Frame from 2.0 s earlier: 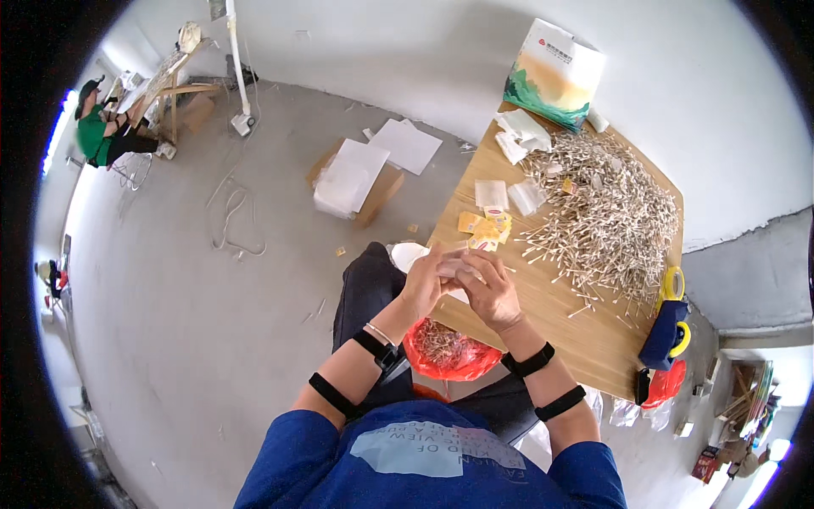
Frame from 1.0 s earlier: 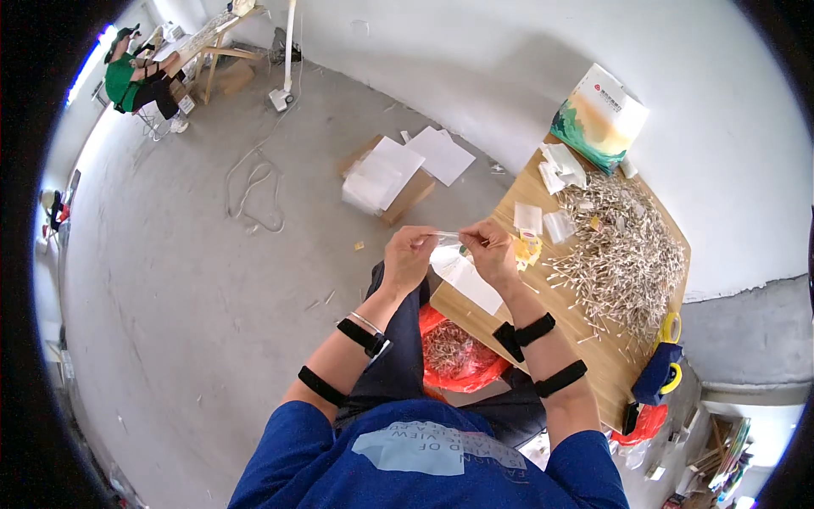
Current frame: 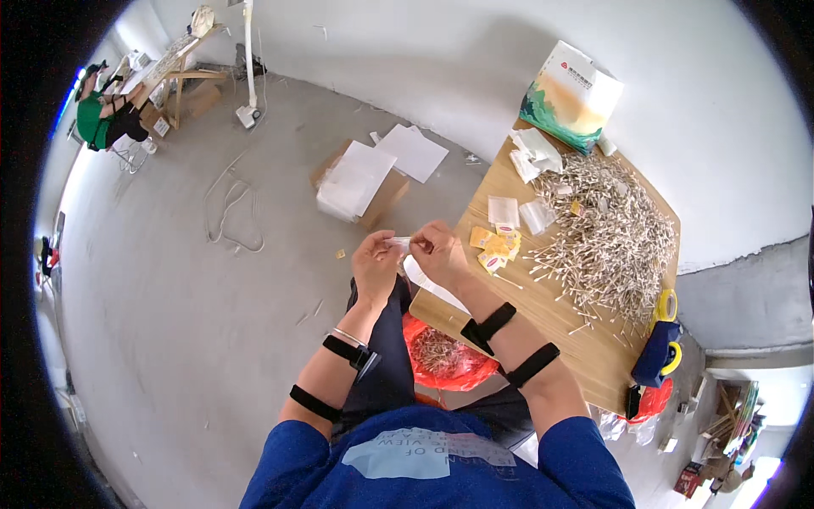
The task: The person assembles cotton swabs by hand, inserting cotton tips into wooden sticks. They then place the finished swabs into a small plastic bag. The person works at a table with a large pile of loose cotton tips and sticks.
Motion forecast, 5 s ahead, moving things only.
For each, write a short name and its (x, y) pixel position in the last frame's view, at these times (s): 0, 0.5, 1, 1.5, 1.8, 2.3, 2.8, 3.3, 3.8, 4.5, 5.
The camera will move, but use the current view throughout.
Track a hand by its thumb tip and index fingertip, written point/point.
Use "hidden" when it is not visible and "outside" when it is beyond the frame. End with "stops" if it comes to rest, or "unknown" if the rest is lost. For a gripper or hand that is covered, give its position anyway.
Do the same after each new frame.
small clear plastic bag: (399, 243) (407, 247) (405, 245) (394, 240) (393, 246) (401, 255) (404, 256) (400, 262) (415, 264) stops
left hand: (397, 247)/(393, 234) (402, 254)/(389, 241) (403, 255)/(391, 252) (394, 254)/(386, 252) (400, 265)/(393, 262) (401, 267)/(396, 265) (411, 272)/(389, 268) (410, 272)/(386, 264) (418, 282)/(393, 257) (478, 310)/(488, 285) (477, 311)/(487, 287)
right hand: (414, 245)/(415, 244) (420, 244)/(427, 240) (419, 246)/(421, 244) (411, 248)/(412, 247) (414, 252)/(411, 250) (427, 251)/(421, 245) (424, 252)/(418, 234) (421, 254)/(416, 241) (531, 269)/(560, 262) (613, 271)/(633, 275) (616, 276)/(631, 276)

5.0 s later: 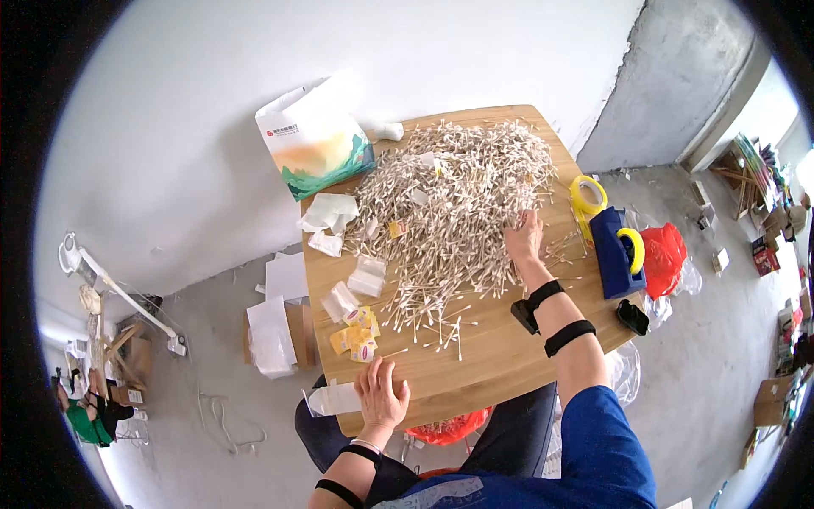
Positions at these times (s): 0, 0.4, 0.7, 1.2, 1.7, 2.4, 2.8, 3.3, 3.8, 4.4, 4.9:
left hand: (404, 386)/(390, 364) (407, 382)/(393, 361) (407, 381)/(394, 361) (411, 379)/(397, 361) (409, 375)/(390, 349) (412, 377)/(402, 360) (409, 382)/(402, 372) (402, 393)/(387, 373) (403, 393)/(390, 383) stops
right hand: (508, 229)/(523, 212) (469, 279)/(465, 256) (443, 331)/(430, 310) (474, 325)/(462, 306) (411, 334)/(399, 313) (453, 342)/(442, 333) (436, 368)/(419, 360) (434, 353)/(426, 342) (420, 368)/(412, 356) (448, 336)/(447, 327) (433, 339)/(431, 333)

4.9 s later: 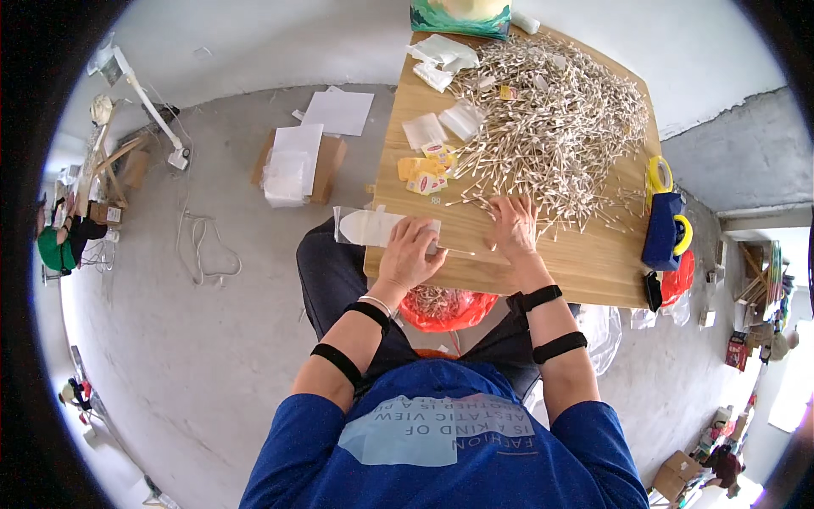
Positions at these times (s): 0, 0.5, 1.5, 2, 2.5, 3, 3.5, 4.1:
small bunch of cotton swabs: hidden (448, 240) (452, 251) stops
left hand: (441, 252)/(433, 236) (441, 250)/(433, 231) (439, 254)/(439, 233) (443, 259)/(445, 248) stops
right hand: (493, 211)/(494, 204) (466, 229)/(465, 221) (475, 263)/(476, 258) (494, 239)/(508, 238) (507, 227)/(513, 229) (499, 230)/(505, 229) (476, 242)/(488, 224) (478, 243)/(482, 237)

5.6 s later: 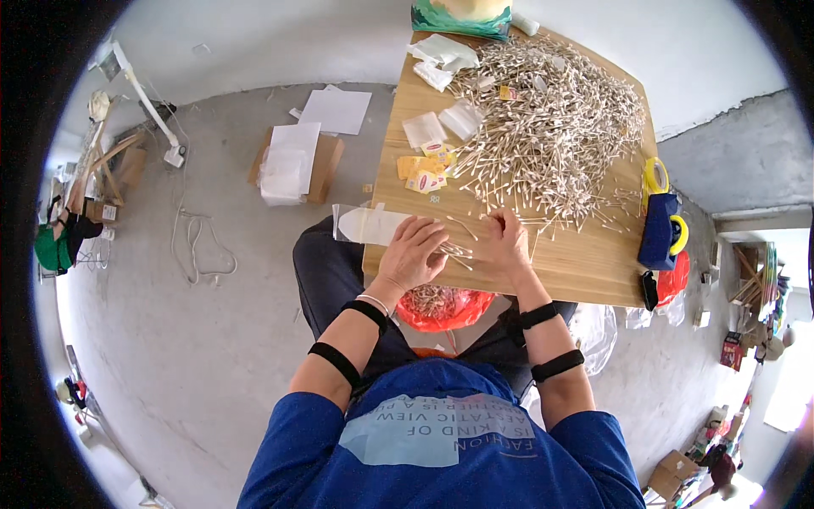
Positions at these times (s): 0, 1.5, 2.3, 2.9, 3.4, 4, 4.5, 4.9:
small bunch of cotton swabs: (454, 252) (455, 254) (450, 247) (443, 240) (455, 249) (436, 241) (431, 234) (429, 233)
left hand: (443, 255)/(446, 236) (444, 256)/(444, 232) (443, 254)/(440, 221) (444, 254)/(430, 209) (445, 256)/(446, 234) (428, 247)/(425, 211) (410, 236)/(419, 205) (410, 236)/(418, 204)
right hand: (489, 222)/(491, 218) (467, 221)/(475, 213) (468, 225)/(464, 213) (460, 234)/(461, 223) (478, 220)/(480, 206) (447, 258)/(455, 230) (432, 271)/(446, 227) (434, 269)/(441, 226)

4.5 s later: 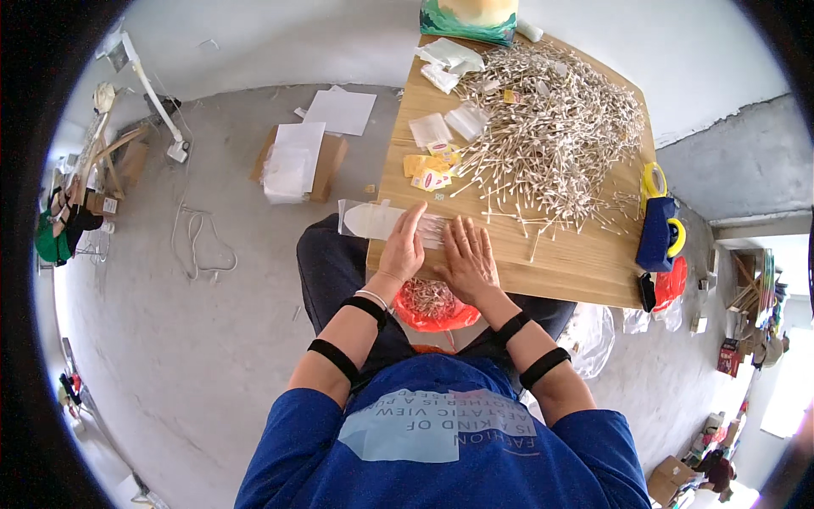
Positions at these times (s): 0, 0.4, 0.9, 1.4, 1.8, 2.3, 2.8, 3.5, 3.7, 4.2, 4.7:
left hand: (413, 233)/(423, 202) (413, 233)/(422, 201) (413, 222)/(410, 198) (417, 218)/(416, 198) (412, 217)/(411, 198) (414, 222)/(420, 203) (402, 216)/(411, 197) (409, 217)/(421, 201) stops
right hand: (434, 268)/(448, 226) (435, 266)/(443, 224) (437, 253)/(454, 212) (461, 236)/(476, 209) (459, 225)/(469, 201) (455, 229)/(455, 213) (459, 223)/(458, 205) (454, 226)/(458, 204) (455, 227)/(459, 205) (425, 266)/(445, 225) (465, 201)/(460, 186)

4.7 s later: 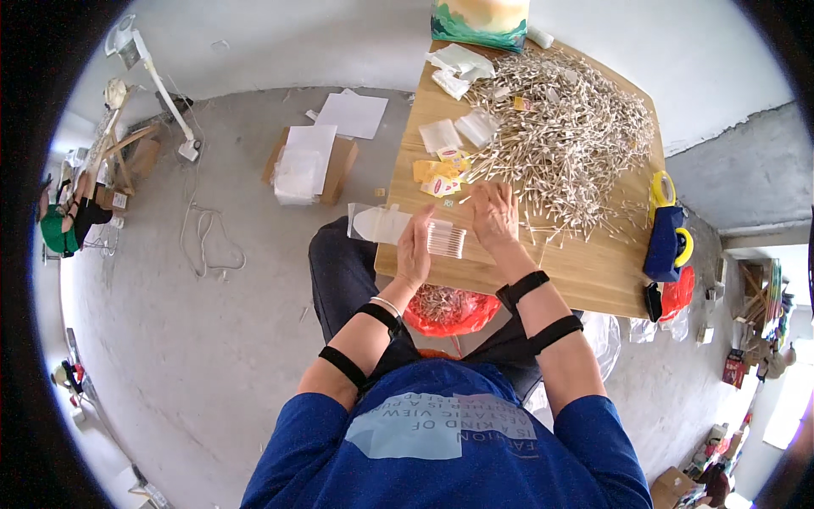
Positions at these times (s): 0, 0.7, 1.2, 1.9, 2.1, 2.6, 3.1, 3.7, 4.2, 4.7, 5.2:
left hand: (421, 222)/(430, 207) (417, 221)/(421, 203) (421, 222)/(427, 202) (417, 218)/(427, 202) (411, 214)/(424, 201) (428, 273)/(432, 249) (434, 273)/(432, 246) (447, 273)/(435, 240) (450, 268)/(436, 234) (449, 261)/(437, 231) (437, 253)/(437, 227)
right hand: (475, 208)/(471, 192) (451, 225)/(449, 215) (472, 231)/(470, 217) (434, 269)/(460, 226) unknown

